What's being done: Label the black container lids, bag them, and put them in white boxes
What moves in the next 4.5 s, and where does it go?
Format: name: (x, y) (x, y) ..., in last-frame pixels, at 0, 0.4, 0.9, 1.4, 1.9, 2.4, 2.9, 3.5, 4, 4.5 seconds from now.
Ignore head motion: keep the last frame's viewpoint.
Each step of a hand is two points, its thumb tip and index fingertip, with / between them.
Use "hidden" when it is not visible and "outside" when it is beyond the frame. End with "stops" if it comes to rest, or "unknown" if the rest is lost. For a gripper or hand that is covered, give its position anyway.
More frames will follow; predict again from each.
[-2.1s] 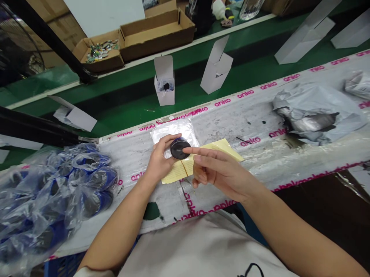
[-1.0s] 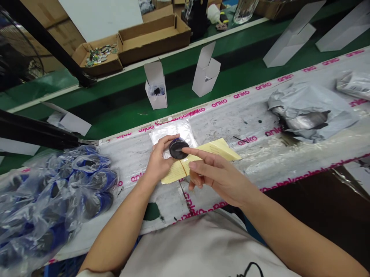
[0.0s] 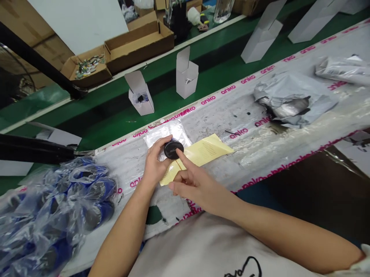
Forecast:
round black and blue lid: (173, 149) (174, 149) (172, 151) (172, 151) (173, 152) (169, 144) (169, 146) (172, 149) (194, 110) (201, 111)
left hand: (175, 155)/(171, 138) (178, 154)/(171, 138) (179, 155)/(170, 140) (175, 156)/(168, 141) (176, 156)/(168, 141) (174, 154)/(155, 133) (174, 155)/(159, 135) (173, 155)/(164, 141) (154, 147)/(148, 138) (152, 137)/(150, 138)
right hand: (168, 182)/(176, 149) (184, 155)/(186, 136) (177, 145)/(172, 140) (177, 160)/(173, 144) (178, 160)/(174, 143) (180, 152)/(176, 128) (180, 152)/(176, 136) (174, 139)/(171, 138) (187, 122)/(185, 104) (166, 139)/(165, 136)

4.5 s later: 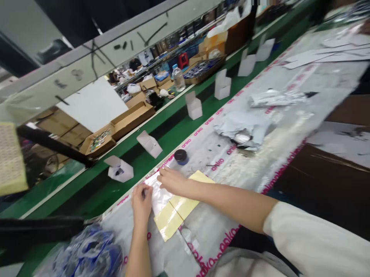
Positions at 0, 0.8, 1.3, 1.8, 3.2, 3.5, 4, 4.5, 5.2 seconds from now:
clear plastic bag: (159, 191) (161, 193) (161, 188) (163, 193) (163, 195) (161, 194) (164, 194) (187, 163) (183, 157)
left hand: (153, 186)/(152, 187) (160, 190)/(156, 186) (151, 186)/(150, 180) (157, 189)/(156, 186) (161, 189)/(159, 189) (156, 186)/(153, 186) (153, 181)/(149, 182) (179, 155)/(177, 158) (181, 162)/(175, 151)
right hand: (164, 186)/(163, 182) (163, 181)/(157, 180) (160, 172)/(163, 169) (163, 178)/(163, 178) (159, 185)/(163, 188) (162, 181)/(165, 187) (166, 185)/(167, 183) (189, 154)/(190, 154) (189, 162)/(180, 149)

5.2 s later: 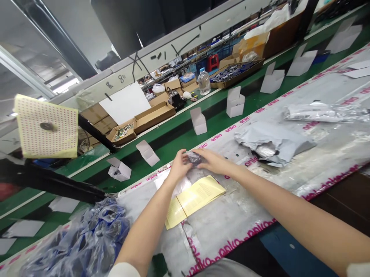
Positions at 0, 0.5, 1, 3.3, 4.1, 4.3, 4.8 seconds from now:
round black and blue lid: (194, 158) (187, 160) (184, 164) (128, 187) (143, 162) (146, 154) (146, 156)
clear plastic bag: (194, 158) (187, 160) (183, 165) (127, 186) (143, 161) (145, 153) (146, 155)
left hand: (191, 163)/(187, 151) (182, 164)/(182, 161) (159, 176)/(160, 173) unknown
right hand: (199, 164)/(192, 150) (183, 157)/(185, 155) (181, 173)/(176, 161) (130, 194)/(130, 179) (152, 163)/(142, 155) (155, 154)/(147, 148) (153, 158)/(149, 155)

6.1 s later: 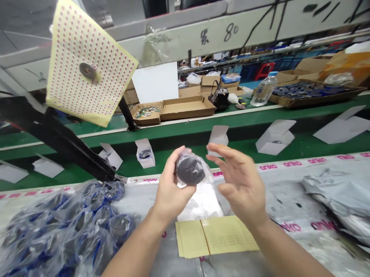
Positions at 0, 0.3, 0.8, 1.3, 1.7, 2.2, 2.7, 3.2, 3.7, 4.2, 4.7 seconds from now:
round black and blue lid: (190, 168) (196, 172) (196, 175) (195, 175) (196, 173) (195, 171) (194, 171) (190, 169) (191, 167) (191, 170) (192, 173)
left hand: (199, 181)/(185, 148) (204, 183)/(190, 150) (200, 183)/(196, 152) (202, 183)/(195, 155) (201, 183)/(196, 157) (197, 185)/(193, 155) (197, 183)/(192, 155) (193, 183)/(187, 154) (196, 184)/(188, 151) (198, 179)/(184, 151) (198, 180)/(184, 156)
right hand: (212, 176)/(217, 155) (205, 174)/(202, 160) (211, 169)/(211, 175) (210, 170)/(212, 176) (208, 167)/(211, 172) (206, 165)/(208, 168) (205, 167)/(208, 170) (199, 163)/(201, 166) (201, 161)/(203, 164) (202, 166)/(204, 169) (206, 172)/(211, 176)

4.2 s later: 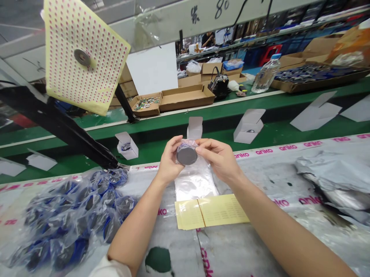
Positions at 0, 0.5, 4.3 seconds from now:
round black and blue lid: (187, 153) (188, 154) (172, 149)
clear plastic bag: (187, 151) (186, 152) (172, 147)
left hand: (194, 161)/(181, 137) (193, 162)/(180, 140) (206, 173)/(206, 171)
right hand: (196, 149)/(199, 151) (199, 153)/(204, 157) (171, 155)/(174, 143)

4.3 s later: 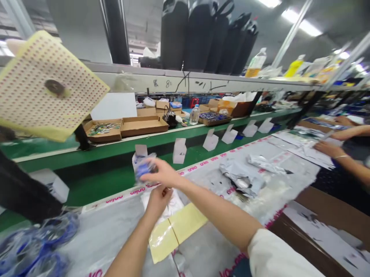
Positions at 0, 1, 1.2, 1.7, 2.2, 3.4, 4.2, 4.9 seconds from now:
round black and blue lid: (145, 170) (178, 150) (176, 151) (174, 152) (173, 154) (172, 160) stops
clear plastic bag: (144, 168) (178, 150) (177, 150) (174, 151) (173, 153) (172, 159) stops
banded stack of yellow label sheets: (179, 229) (179, 229) (179, 229) (179, 229) (179, 229) (190, 221) stops
left hand: (173, 190)/(173, 189) (174, 187)/(172, 187) (174, 187)/(171, 187) (175, 187)/(171, 186) (174, 189)/(172, 187) (188, 212)/(194, 206) (192, 206)/(194, 194) (197, 208)/(196, 199)
right hand: (142, 178)/(143, 166) (176, 156)/(175, 154) (176, 157)/(174, 156) (174, 159)/(171, 154) (171, 162)/(168, 155) (202, 203)/(204, 204) (210, 208)/(205, 194) (200, 206)/(197, 204)

